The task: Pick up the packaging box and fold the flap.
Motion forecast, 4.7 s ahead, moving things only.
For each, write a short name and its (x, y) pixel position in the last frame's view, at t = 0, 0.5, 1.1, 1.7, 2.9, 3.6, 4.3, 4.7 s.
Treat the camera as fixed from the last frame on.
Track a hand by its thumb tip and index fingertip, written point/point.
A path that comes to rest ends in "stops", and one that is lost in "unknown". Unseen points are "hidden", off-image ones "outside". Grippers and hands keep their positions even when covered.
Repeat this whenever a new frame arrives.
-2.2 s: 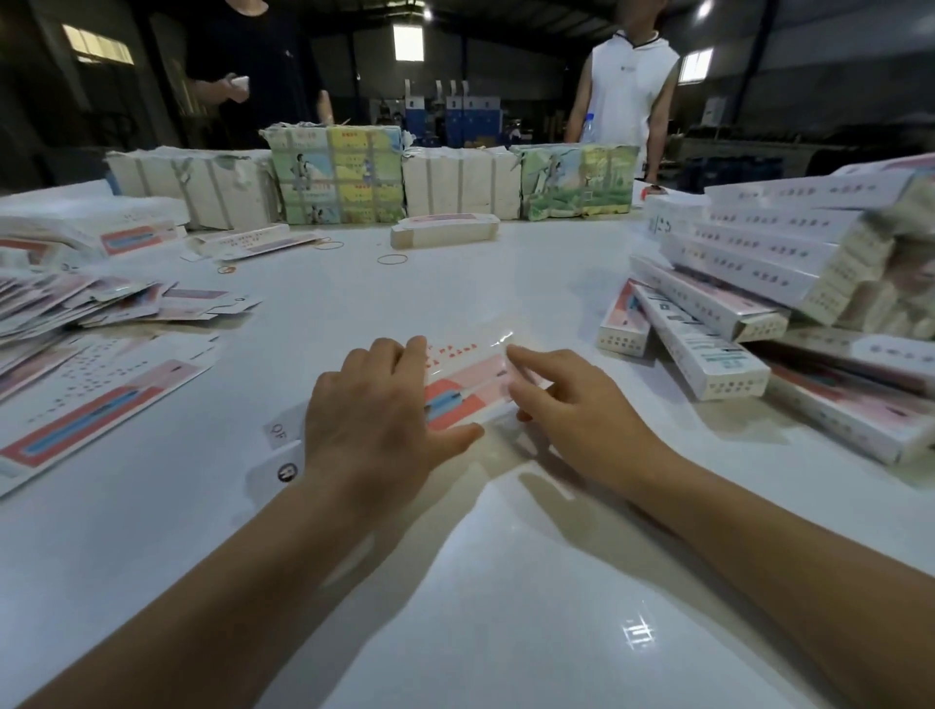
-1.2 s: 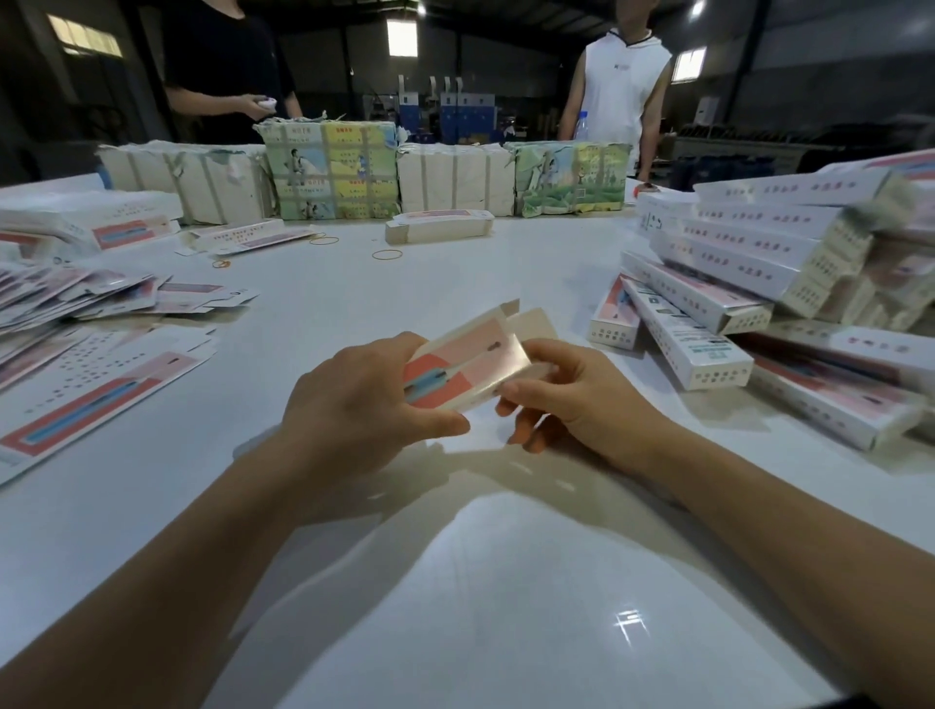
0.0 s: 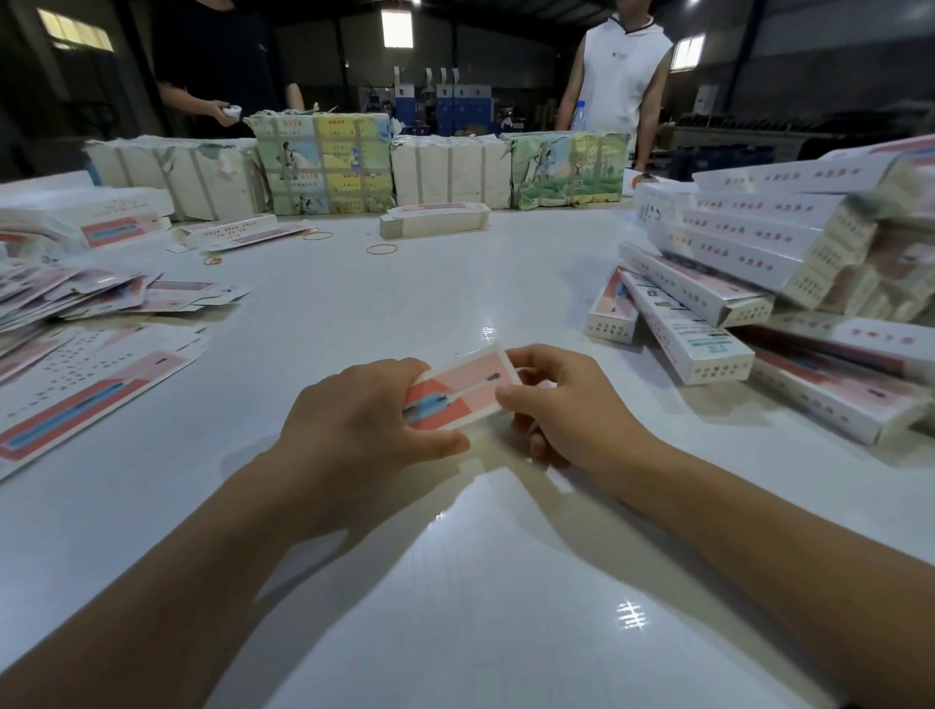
pink and white toothbrush box: (431, 401) (432, 390) (428, 395) (434, 394) (432, 382) (433, 400) (689, 100) (833, 141)
left hand: (469, 430)/(434, 388) (473, 421)/(440, 383) (471, 417)/(429, 384) (470, 417)/(433, 373) (466, 411)/(420, 370) (479, 431)/(427, 403) (437, 415)/(423, 408) (431, 418)/(415, 411)
right hand: (501, 387)/(484, 362) (504, 363)/(578, 299) (500, 347)/(481, 380) (519, 357)/(497, 342) (502, 363)/(499, 338) (462, 415)/(464, 305) (733, 121)/(741, 112) (897, 134)/(889, 149)

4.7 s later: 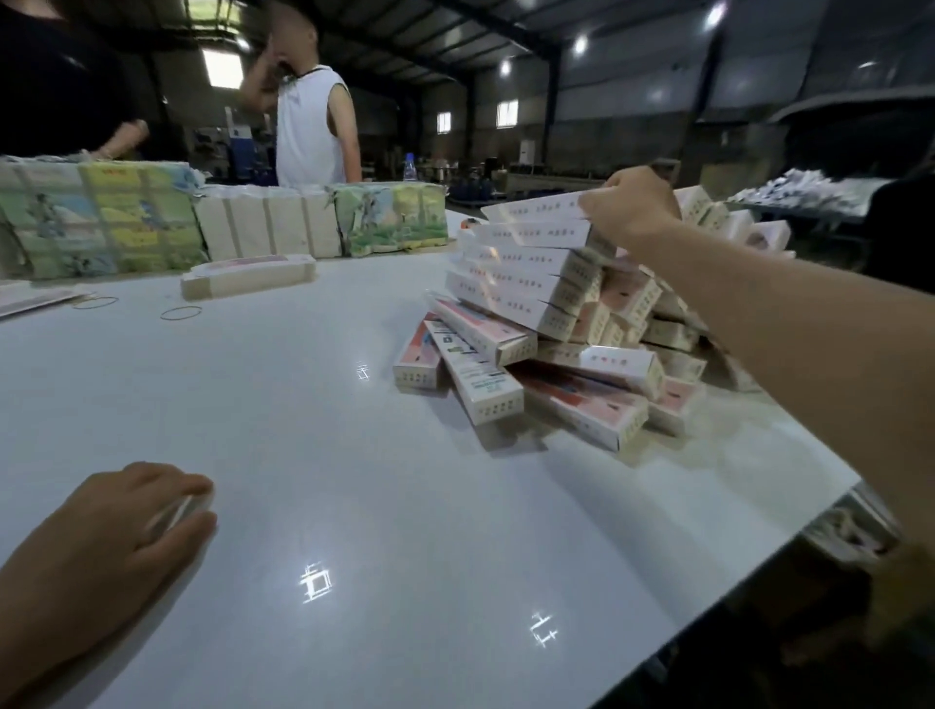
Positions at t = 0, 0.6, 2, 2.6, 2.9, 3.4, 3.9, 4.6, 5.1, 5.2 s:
pink and white toothbrush box: outside outside outside (141, 543) (81, 536) (94, 538) (82, 528) (86, 519) (123, 527) (120, 526)
left hand: (206, 518)/(200, 507) (210, 500)/(218, 470) outside (285, 523)/(236, 420) (264, 503)/(184, 401) (267, 523)/(202, 414) (256, 522)/(214, 433) (245, 509)/(218, 441) (254, 535)/(222, 446) (253, 536)/(224, 446)
right hand: (594, 202)/(596, 212) (317, 438)/(309, 432) (317, 446)/(307, 446) (315, 437)/(299, 439) (290, 438)/(271, 387) (266, 479)/(253, 468) (277, 466)/(267, 475) (292, 451)/(272, 454) (305, 464)/(288, 395) (308, 462)/(282, 414)

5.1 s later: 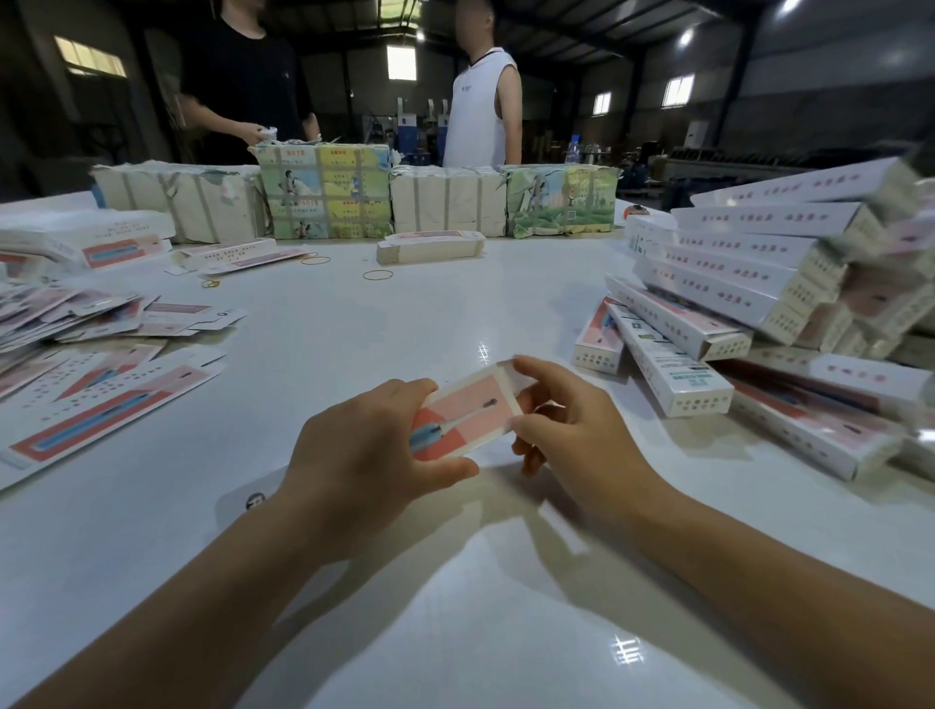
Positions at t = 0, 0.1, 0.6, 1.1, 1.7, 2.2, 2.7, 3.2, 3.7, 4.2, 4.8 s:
pink and white toothbrush box: (431, 430) (432, 429) (435, 427) (449, 424) (443, 426) (447, 434) (442, 434) (434, 440) (610, 153) (841, 172) hidden
left hand: (480, 468)/(445, 388) (480, 468)/(446, 388) (486, 457)/(446, 400) (506, 460)/(461, 401) (493, 462)/(452, 394) (492, 460)/(449, 376) (495, 450)/(448, 373) (475, 475)/(447, 408) (430, 418)/(413, 379) (442, 451)/(467, 429) (443, 438)/(447, 425)
right hand: (511, 418)/(501, 353) (515, 417)/(498, 368) (494, 397)/(513, 334) (511, 386)/(497, 367) (517, 389)/(498, 367) (516, 400)/(490, 373) (503, 419)/(480, 412) (477, 459)/(466, 338) (659, 199)/(658, 168) (933, 149)/outside (533, 356)/(521, 364)

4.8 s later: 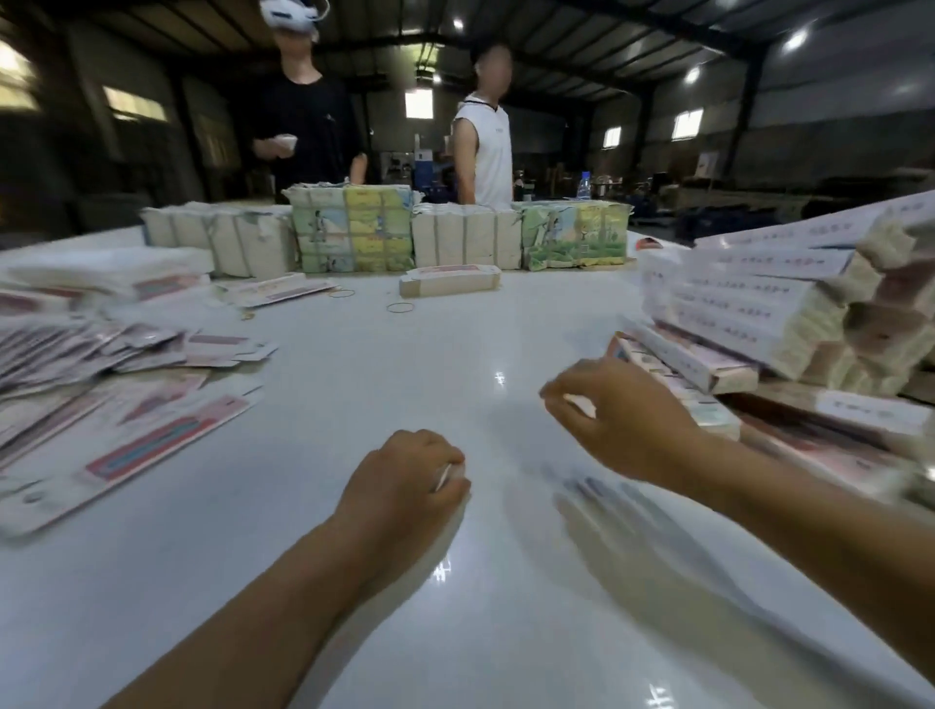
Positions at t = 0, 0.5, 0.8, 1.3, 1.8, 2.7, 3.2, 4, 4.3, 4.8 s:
pink and white toothbrush box: (143, 446) (143, 446) (148, 448) (295, 386) (474, 465) (462, 459) (457, 456) (466, 448) (469, 464) (476, 470)
left hand: (466, 467)/(469, 454) (360, 408)/(363, 385) (162, 464)/(149, 447) (269, 411)/(299, 384) (517, 489)/(496, 390) (510, 489)/(464, 393) (500, 485)/(467, 448) (501, 477)/(471, 446) (507, 497)/(469, 452) (514, 495)/(468, 460)
right hand: (550, 390)/(539, 397) (536, 476)/(522, 469) (532, 474)/(520, 468) (523, 456)/(511, 459) (546, 426)/(537, 431) (509, 463)/(491, 448) (517, 460)/(506, 461) (547, 431)/(529, 438) (557, 453)/(554, 380) (558, 462)/(519, 444)

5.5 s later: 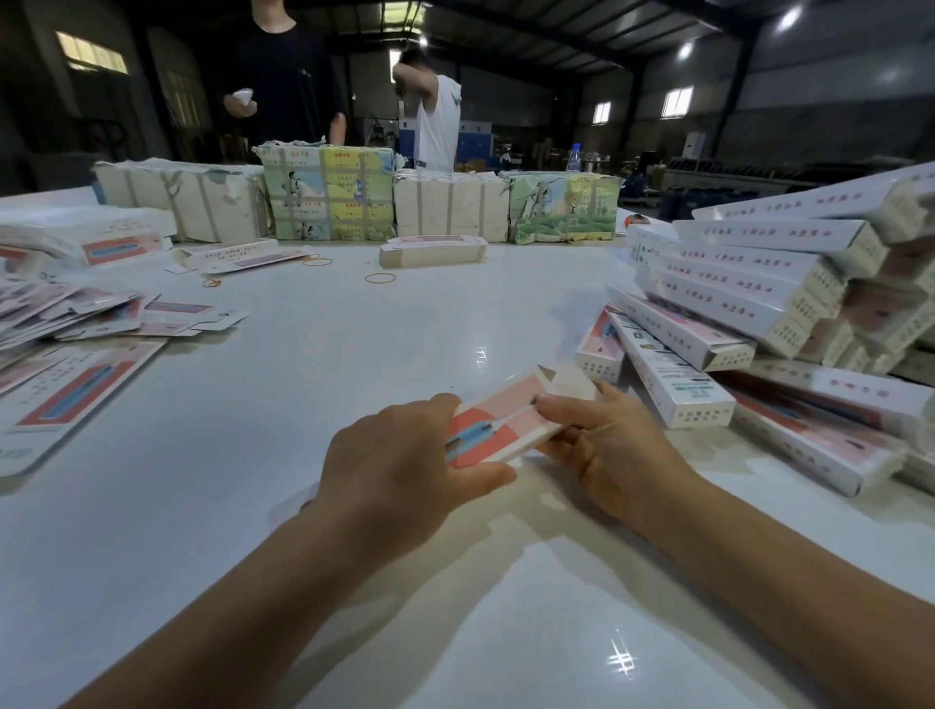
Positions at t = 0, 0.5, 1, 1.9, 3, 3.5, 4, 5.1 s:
pink and white toothbrush box: (470, 433) (460, 431) (466, 427) (454, 421) (657, 137) (903, 162) (831, 190) (831, 190)
pink and white toothbrush box: (70, 395) (70, 395) (70, 395) (70, 395) (70, 395) (70, 395) (70, 395) (12, 387)
left hand: (517, 476)/(473, 411) (501, 466)/(455, 403) (493, 472)/(453, 389) (490, 456)/(445, 376) (428, 447)/(415, 407) (434, 463)/(447, 430) (451, 439)/(445, 419) (102, 381)/(104, 378)
right hand: (530, 401)/(533, 379) (538, 372)/(509, 394) (545, 383)/(531, 358) (523, 408)/(504, 366) (706, 174)/(714, 152) outside (616, 226)/(593, 219) (499, 448)/(482, 434)

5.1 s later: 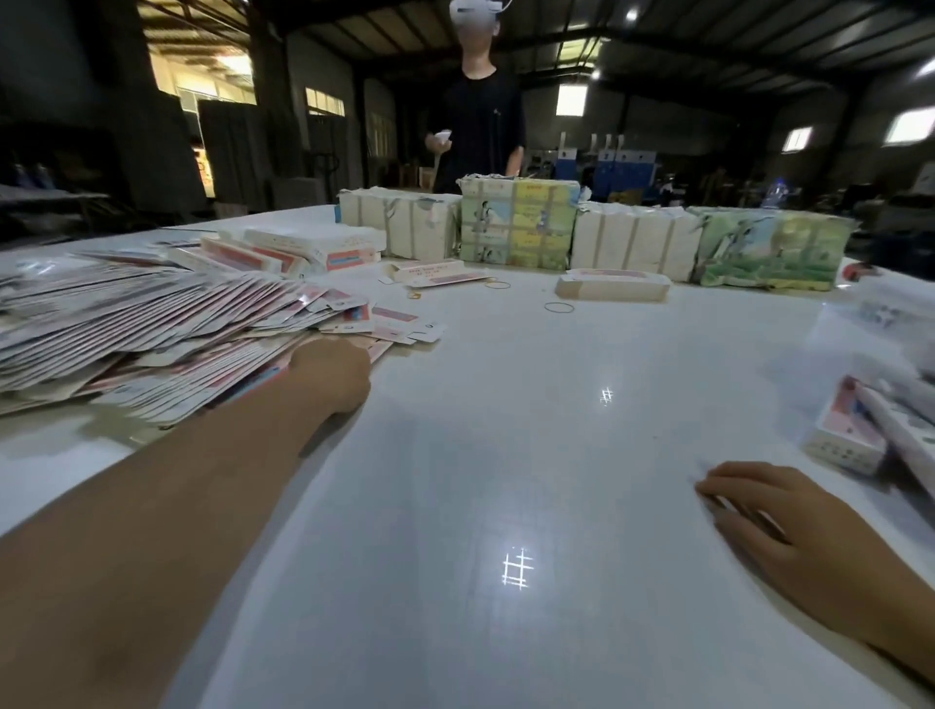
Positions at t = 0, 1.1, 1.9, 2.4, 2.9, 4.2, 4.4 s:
pink and white toothbrush box: (314, 368) (791, 542) (800, 534) (801, 531) (780, 532) (800, 535) (796, 543)
left hand: (352, 371)/(349, 368) (733, 564)/(693, 427) (719, 535)/(657, 414) (710, 535)/(647, 426) (711, 547)/(659, 438) (735, 544)/(664, 459) (749, 568)/(672, 463)
right hand: (716, 520)/(694, 498) (756, 485)/(746, 475) (779, 461)/(755, 439) (764, 477)/(742, 464) (736, 530)/(728, 520) (766, 476)/(750, 436) (761, 477)/(755, 418)

